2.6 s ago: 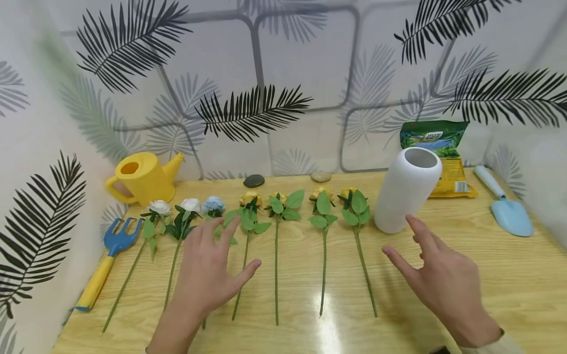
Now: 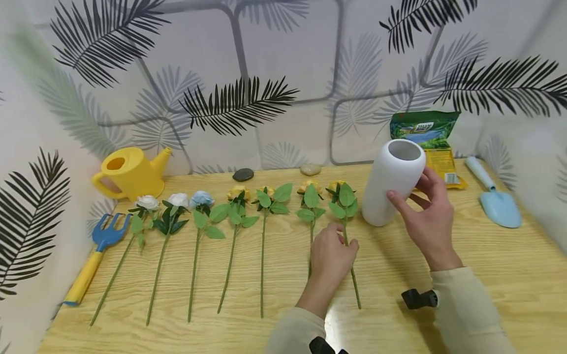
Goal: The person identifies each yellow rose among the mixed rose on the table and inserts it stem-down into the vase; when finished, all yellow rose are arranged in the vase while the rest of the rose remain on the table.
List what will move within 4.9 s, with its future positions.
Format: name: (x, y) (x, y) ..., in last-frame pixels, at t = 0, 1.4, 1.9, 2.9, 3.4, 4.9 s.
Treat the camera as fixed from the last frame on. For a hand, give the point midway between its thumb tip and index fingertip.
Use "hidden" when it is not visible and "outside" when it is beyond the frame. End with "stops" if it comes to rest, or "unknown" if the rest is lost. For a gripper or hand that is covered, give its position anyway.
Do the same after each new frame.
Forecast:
yellow rose: (345, 231) (346, 225) (343, 204) (356, 139) (367, 127) (412, 70)
left hand: (345, 230) (343, 225) (340, 209) (351, 158) (360, 147) (400, 94)

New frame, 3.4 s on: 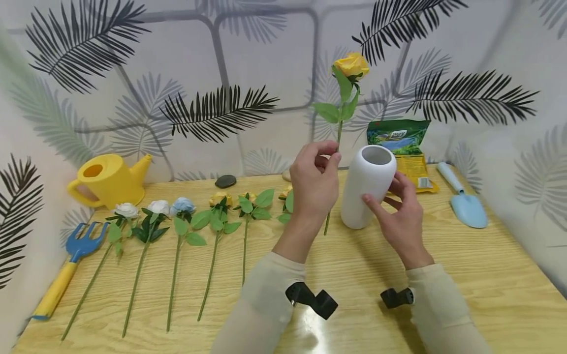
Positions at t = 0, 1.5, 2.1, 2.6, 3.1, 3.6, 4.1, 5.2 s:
yellow rose: (339, 133) (375, 81) (385, 60) (383, 64) (390, 88) (389, 99) (395, 107) (397, 107)
left hand: (335, 152) (369, 103) (380, 87) (378, 91) (380, 116) (377, 131) (375, 138) (379, 138)

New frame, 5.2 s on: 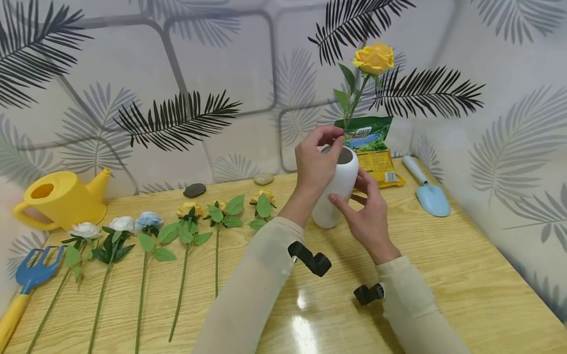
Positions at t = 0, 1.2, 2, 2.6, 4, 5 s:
yellow rose: (354, 106) (366, 115) (360, 121) (351, 135) stops
left hand: (340, 138) (345, 146) (341, 146) (333, 143) (271, 167) (266, 239)

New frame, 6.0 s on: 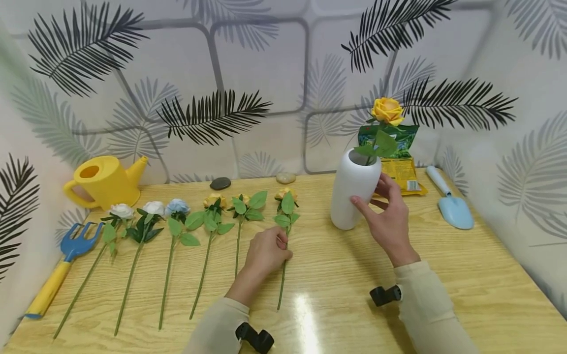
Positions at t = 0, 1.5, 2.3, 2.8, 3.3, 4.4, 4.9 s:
yellow rose: (288, 233) (294, 229) (300, 209) (307, 177) (330, 139) (367, 89) (374, 75)
left hand: (290, 243) (294, 232) (297, 218) (305, 187) (326, 152) (360, 112) (367, 100)

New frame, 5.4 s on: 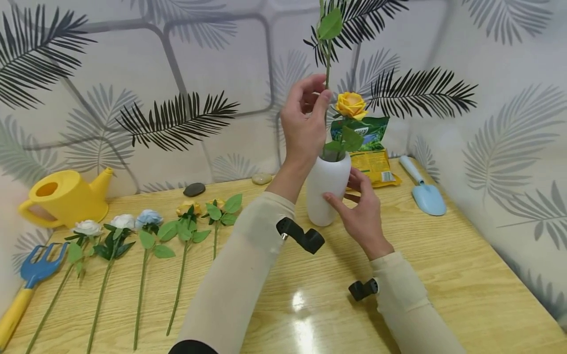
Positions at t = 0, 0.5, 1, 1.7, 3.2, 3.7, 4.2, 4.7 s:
yellow rose: (328, 68) (328, 86) (329, 101) (327, 112) (330, 117) (331, 123) (325, 128) (325, 128)
left hand: (326, 92) (325, 108) (326, 123) (324, 133) (323, 141) (321, 142) (317, 144) (309, 149)

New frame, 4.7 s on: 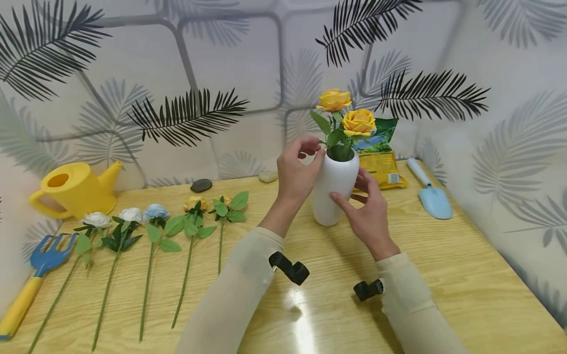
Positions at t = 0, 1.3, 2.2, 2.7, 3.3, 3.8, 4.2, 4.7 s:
yellow rose: (221, 239) (221, 239) (221, 239) (221, 240) (228, 232) (238, 215) (250, 190) (276, 132)
left hand: (319, 148) (224, 217) (228, 237) (227, 238) (233, 233) (242, 219) (255, 196) (280, 149)

